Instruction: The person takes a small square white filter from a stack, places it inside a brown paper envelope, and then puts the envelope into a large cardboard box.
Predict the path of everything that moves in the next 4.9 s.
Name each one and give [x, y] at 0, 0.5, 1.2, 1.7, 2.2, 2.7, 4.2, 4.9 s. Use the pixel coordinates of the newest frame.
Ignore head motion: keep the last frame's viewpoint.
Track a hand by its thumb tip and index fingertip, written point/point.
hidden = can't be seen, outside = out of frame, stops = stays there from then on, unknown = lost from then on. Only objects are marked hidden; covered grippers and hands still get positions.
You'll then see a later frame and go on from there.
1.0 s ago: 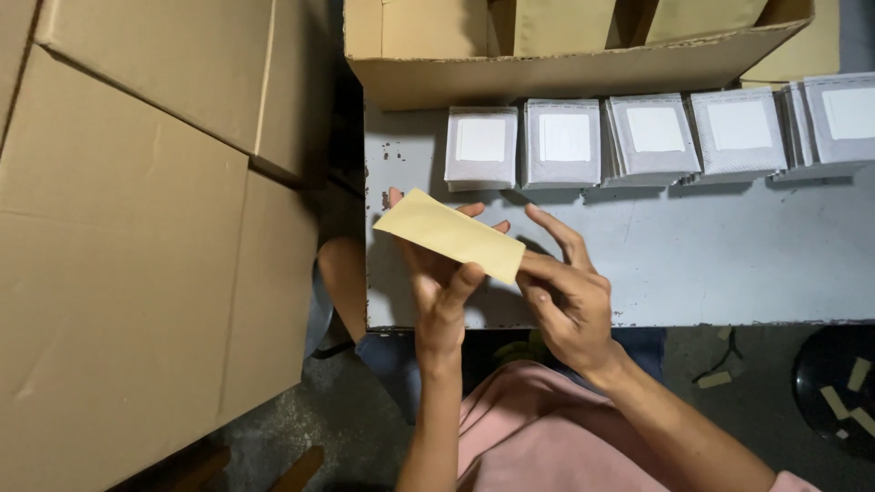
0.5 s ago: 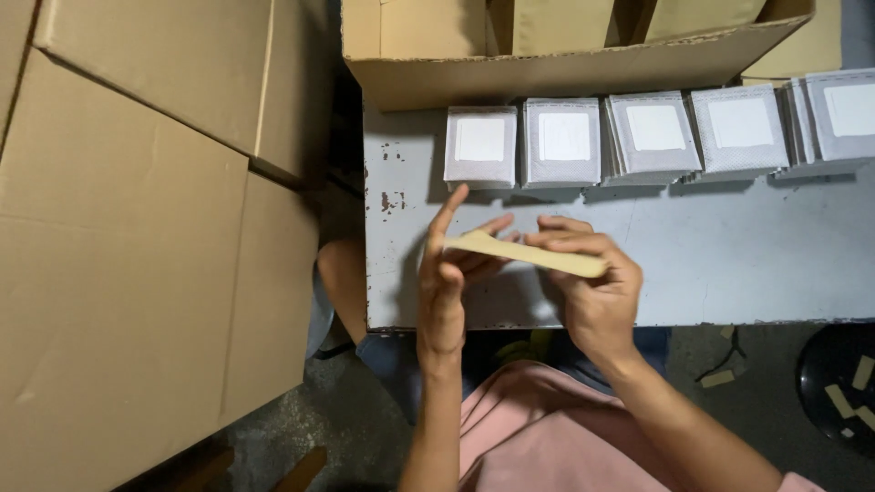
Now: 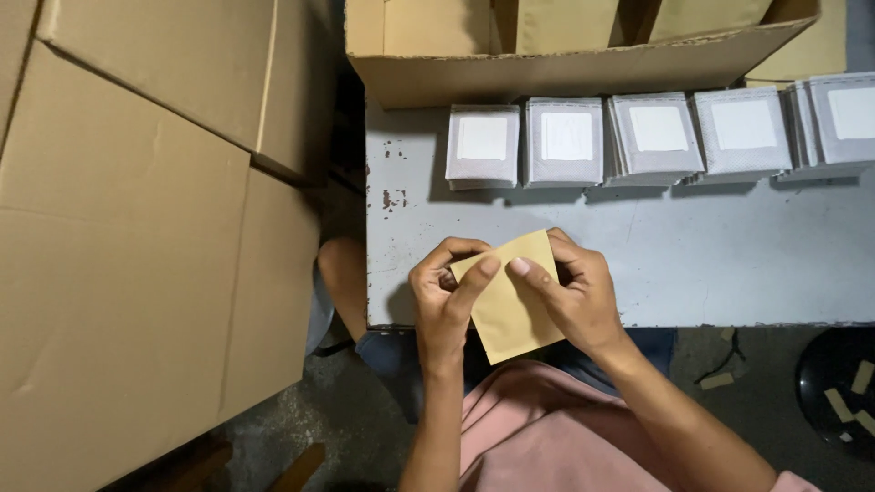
brown paper envelope: [513, 298] [513, 289] [502, 267] [503, 199] [496, 194] [500, 201] [477, 269] outside
left hand: [498, 263]/[493, 257] [478, 250]/[477, 282] [474, 253]/[472, 257] [494, 255]/[470, 230] [497, 253]/[455, 219] [477, 257]/[451, 228] [437, 252]/[434, 243] [408, 38]/[385, 7]
right hand: [512, 258]/[523, 276] [549, 242]/[546, 274] [526, 242]/[522, 260] [530, 241]/[542, 205] [549, 247]/[546, 208] [552, 250]/[557, 199] [525, 240]/[537, 191] outside

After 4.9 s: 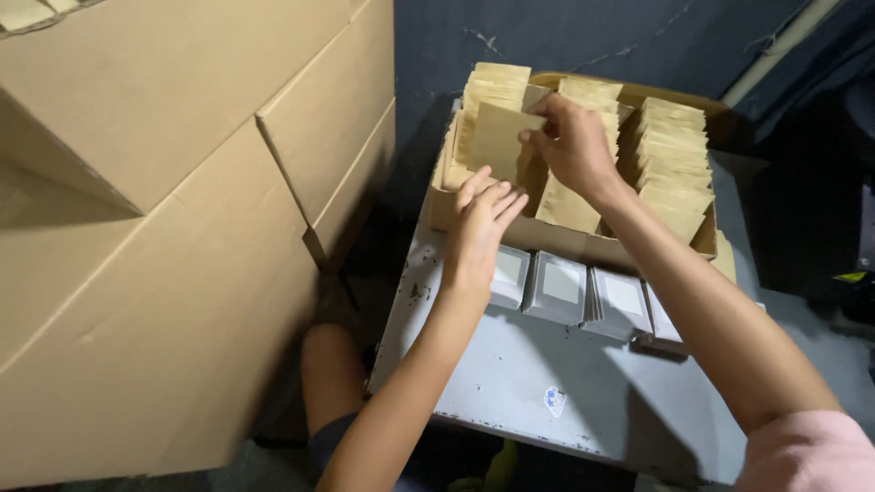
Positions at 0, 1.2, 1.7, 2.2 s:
brown paper envelope: [500, 144] [485, 136] [496, 131] [531, 137]
left hand: [509, 185]/[488, 167] [489, 160]/[493, 151] [526, 145]/[497, 127] [498, 285]/[491, 269]
right hand: [527, 136]/[529, 110] [538, 118]/[527, 91] [712, 163]/[720, 142] [735, 256]/[748, 244]

